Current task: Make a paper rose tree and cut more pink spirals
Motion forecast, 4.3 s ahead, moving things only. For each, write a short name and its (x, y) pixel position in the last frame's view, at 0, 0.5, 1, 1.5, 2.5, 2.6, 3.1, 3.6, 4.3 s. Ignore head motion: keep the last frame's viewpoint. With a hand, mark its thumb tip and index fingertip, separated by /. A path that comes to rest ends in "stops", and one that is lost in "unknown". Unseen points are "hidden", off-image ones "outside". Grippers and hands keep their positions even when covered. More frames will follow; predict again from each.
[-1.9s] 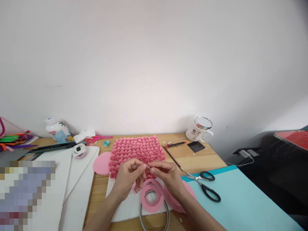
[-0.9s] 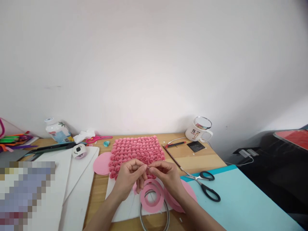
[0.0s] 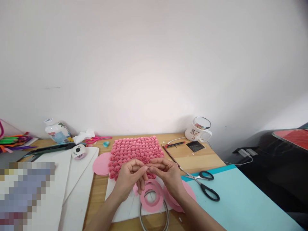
pink paper spiral strip: (151, 191) (151, 192) (152, 194) (151, 199) (150, 195) (150, 194) (150, 189) (150, 188) (150, 187)
left hand: (149, 167)/(145, 172) (152, 169)/(148, 176) (151, 170)/(149, 183) (153, 178)/(150, 196) (151, 172)/(153, 175) (151, 173)/(154, 175) (149, 170)/(154, 167) (148, 170)/(152, 163) (147, 168)/(152, 162)
right hand: (150, 168)/(151, 164) (149, 170)/(154, 163) (147, 175)/(153, 167) (145, 189)/(150, 166) (154, 169)/(147, 167) (155, 170)/(148, 168) (156, 163)/(157, 163) (158, 161)/(160, 160) (158, 159)/(157, 156)

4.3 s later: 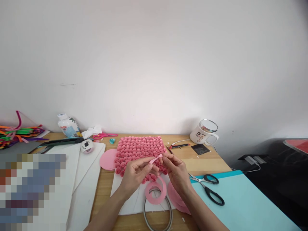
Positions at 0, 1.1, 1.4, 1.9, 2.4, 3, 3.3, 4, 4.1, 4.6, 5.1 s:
pink paper spiral strip: (155, 183) (158, 182) (158, 182) (158, 181) (151, 181) (159, 181) (159, 183) (154, 189) (153, 190) (157, 189) (158, 186)
left hand: (154, 164)/(158, 159) (153, 165)/(157, 158) (153, 166)/(156, 156) (153, 166)/(156, 155) (143, 165)/(152, 149) (154, 172)/(156, 153) (156, 174)/(155, 151) (153, 168)/(156, 154) (154, 167)/(156, 157) (158, 171)/(159, 166) (157, 167)/(156, 176)
right hand: (164, 157)/(162, 154) (164, 157)/(164, 155) (165, 157)/(166, 154) (165, 156)/(166, 157) (165, 156)/(166, 153) (163, 158)/(162, 159) (162, 158)/(161, 156) (158, 163)/(159, 165) (157, 164)/(158, 164) (159, 167)/(159, 164) (159, 166)/(159, 167)

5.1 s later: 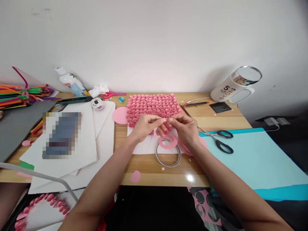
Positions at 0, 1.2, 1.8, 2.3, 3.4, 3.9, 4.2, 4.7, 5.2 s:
pink paper spiral strip: (167, 136) (165, 134) (166, 122) (169, 125) (166, 126) (164, 123) (166, 124) stops
left hand: (167, 120)/(166, 128) (165, 117)/(168, 119) (164, 117)/(168, 118) (165, 118)/(169, 117) (166, 118)/(169, 115) (164, 115)/(167, 112) (165, 117)/(168, 114) stops
right hand: (169, 119)/(170, 120) (172, 116)/(172, 115) (175, 113)/(174, 111) (174, 114)/(173, 111) (174, 114)/(174, 112) (174, 113)/(171, 109) (174, 113)/(173, 112) (174, 112)/(171, 110) (173, 115)/(173, 115)

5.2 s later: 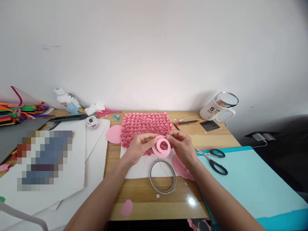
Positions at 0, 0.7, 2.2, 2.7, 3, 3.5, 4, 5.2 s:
left hand: (160, 139)/(162, 136) (161, 140)/(163, 137) (162, 141)/(164, 140) (161, 140)/(162, 137) (162, 142)/(163, 143) (159, 138)/(159, 135) (163, 145)/(161, 145) (161, 142)/(159, 142)

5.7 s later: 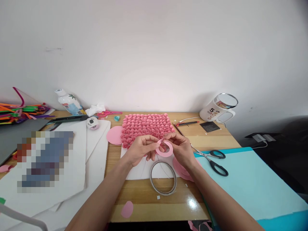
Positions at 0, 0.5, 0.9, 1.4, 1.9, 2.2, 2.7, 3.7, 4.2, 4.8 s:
pink paper spiral strip: (164, 148) (162, 145) (162, 146) (163, 149) (163, 147) (164, 148) (162, 147) (162, 148) (158, 143) (158, 138)
left hand: (162, 144)/(161, 145) (160, 140)/(159, 142) (161, 141)/(159, 143) (162, 144)/(160, 145) (161, 141)/(159, 144) (162, 143)/(160, 146) (161, 140)/(159, 145) (164, 146)/(162, 149) (158, 138)/(155, 142) (160, 142)/(159, 142)
right hand: (164, 142)/(166, 140) (165, 140)/(162, 135) (164, 140)/(164, 137) (162, 143)/(165, 142) (163, 141)/(161, 138) (163, 143)/(164, 142) (163, 142)/(161, 140) (159, 151)/(162, 143) (157, 150)/(158, 140) (164, 139)/(164, 137)

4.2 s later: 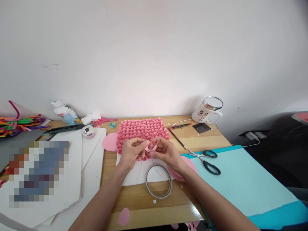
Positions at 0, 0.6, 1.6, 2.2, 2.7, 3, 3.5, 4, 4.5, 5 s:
left hand: (150, 142)/(149, 146) (153, 146)/(152, 147) (152, 143)/(151, 143) (152, 143)/(151, 145) (150, 142)/(150, 141) (151, 143)/(151, 142) (152, 144)/(155, 145) (152, 145)/(156, 145) (153, 147)/(157, 145) (152, 146)/(155, 136)
right hand: (150, 154)/(152, 144) (157, 143)/(157, 141) (154, 147)/(157, 146) (149, 149)/(148, 152) (151, 148)/(150, 148) (152, 146)/(151, 148) (152, 145)/(151, 149) (153, 145)/(153, 150) (153, 147)/(155, 152) (153, 147)/(155, 152)

